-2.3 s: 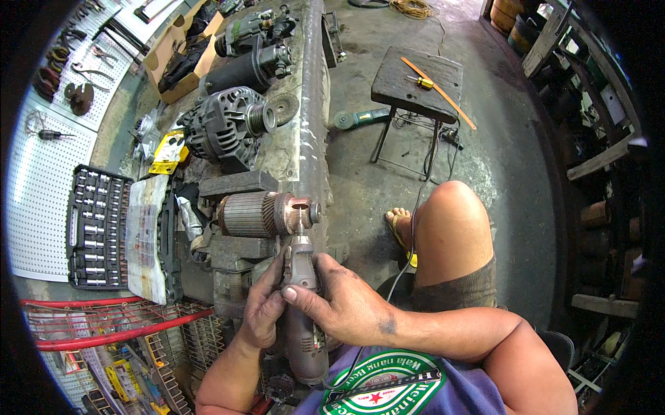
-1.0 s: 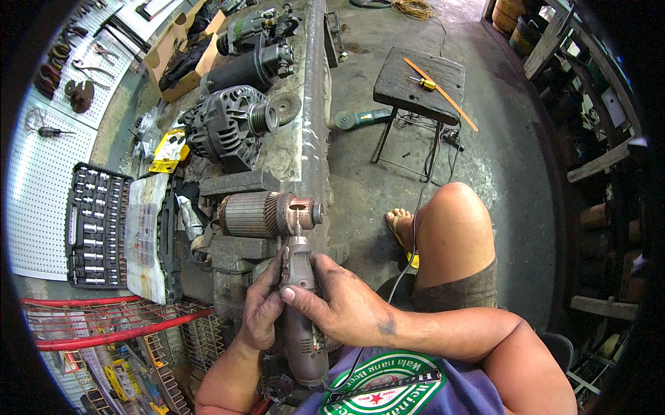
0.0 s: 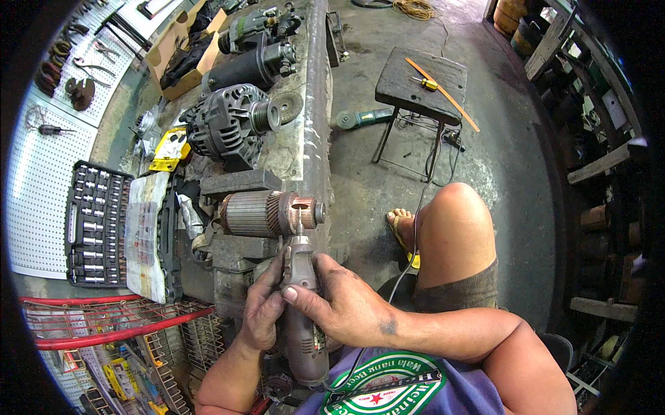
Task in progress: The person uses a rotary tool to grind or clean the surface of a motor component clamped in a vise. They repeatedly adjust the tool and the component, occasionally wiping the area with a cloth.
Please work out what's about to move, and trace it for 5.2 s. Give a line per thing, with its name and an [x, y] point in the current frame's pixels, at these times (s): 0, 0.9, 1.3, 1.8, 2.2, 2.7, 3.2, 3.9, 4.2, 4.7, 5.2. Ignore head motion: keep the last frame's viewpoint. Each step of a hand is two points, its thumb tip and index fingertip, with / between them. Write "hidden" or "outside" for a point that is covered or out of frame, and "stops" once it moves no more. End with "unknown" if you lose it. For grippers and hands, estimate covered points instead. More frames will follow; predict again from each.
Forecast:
gray rotary tool: [303, 310] [307, 307] [307, 308] [308, 307] [308, 307] [308, 307] [306, 307] [299, 309] [389, 259] [393, 190] [394, 192]
right hand: [287, 292]/[311, 278] [290, 288]/[312, 275] [291, 288]/[313, 274] [293, 288]/[314, 275] [293, 289]/[314, 274] [292, 288]/[313, 275] [290, 288]/[311, 277] [292, 329]/[304, 283] [381, 261]/[387, 218] [397, 174]/[378, 173] [393, 182]/[382, 180]

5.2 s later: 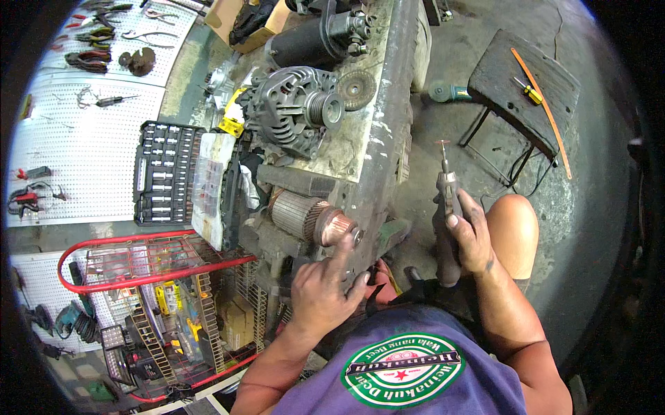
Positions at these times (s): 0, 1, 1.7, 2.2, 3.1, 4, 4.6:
gray rotary tool: [448, 226] [397, 302] [379, 313] [381, 316] [382, 310] [364, 304] [322, 341]
left hand: [366, 280]/[351, 235] [381, 289]/[386, 262] [330, 290]/[343, 249] [333, 283]/[351, 260] [360, 290]/[372, 278] [350, 294]/[360, 286] [306, 321]/[325, 319]
right hand: [448, 220]/[443, 204] [386, 296]/[377, 279] [376, 312]/[366, 292] [374, 315]/[367, 295] [372, 317]/[369, 284] [346, 307]/[348, 284] [367, 362]/[375, 331]

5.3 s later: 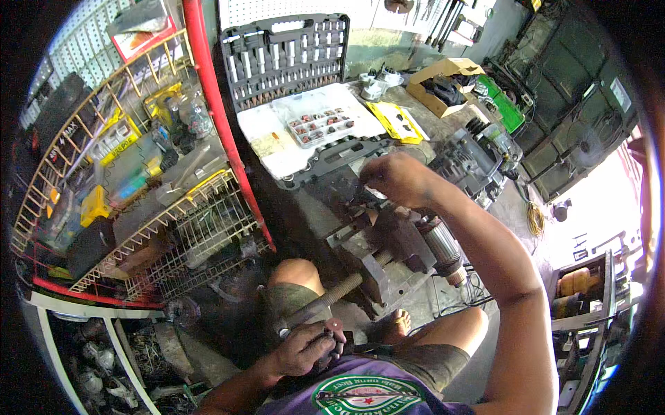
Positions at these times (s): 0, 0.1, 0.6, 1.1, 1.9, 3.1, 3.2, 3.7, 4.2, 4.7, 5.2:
dirty black and white rag: [370, 195] [361, 195] [388, 205] [394, 181] [395, 166] [436, 104] [435, 106] [405, 155] [402, 161] [396, 165] [439, 90]
left hand: [330, 340]/[341, 340] [332, 342]/[344, 342] [335, 347]/[348, 337] [333, 348]/[346, 336] [332, 346]/[339, 347] [329, 351]/[335, 349] [328, 350]/[336, 350] [330, 351]/[340, 343] [332, 351]/[341, 344] [335, 350]/[340, 351] [334, 350]/[338, 354]
right hand: [372, 186]/[364, 179] [362, 190]/[356, 186] [388, 198]/[385, 194] [396, 182]/[394, 177] [408, 168]/[400, 163] [440, 95]/[438, 88] [430, 100]/[434, 93] [411, 137]/[414, 129] [408, 146]/[410, 141] [399, 169]/[406, 147] [439, 81]/[446, 88]

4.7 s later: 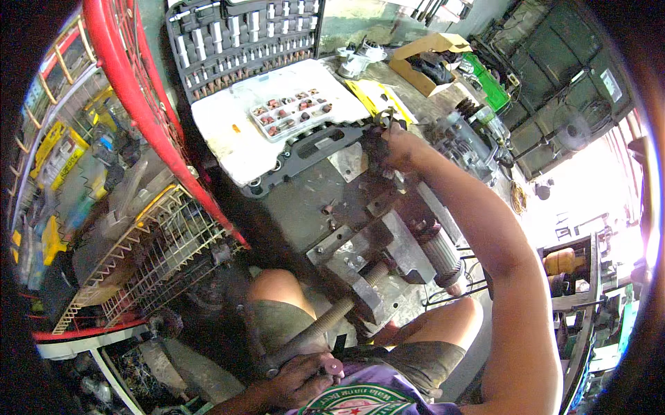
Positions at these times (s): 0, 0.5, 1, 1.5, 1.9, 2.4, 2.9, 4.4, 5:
gray rotary tool: [322, 378] [317, 376] [318, 371] [327, 369] [329, 369] [327, 369] [326, 375] [318, 383] [372, 373]
dirty black and white rag: [380, 151] [436, 68] [393, 150] [379, 146] stops
left hand: [329, 375]/[334, 375] [327, 374]/[332, 377] [324, 370]/[333, 370] [329, 372]/[337, 367] [331, 375]/[341, 364] [330, 373]/[341, 364] [328, 373]/[334, 374] [323, 372]/[330, 369] [336, 386]/[324, 354]
right hand: [385, 158]/[392, 132] [438, 58]/[444, 67] [394, 140]/[399, 124] [322, 110]/[309, 110] [304, 120]/[297, 119] [303, 154]/[302, 151] [297, 155]/[300, 148] [368, 388]/[356, 363] [379, 387]/[374, 362]

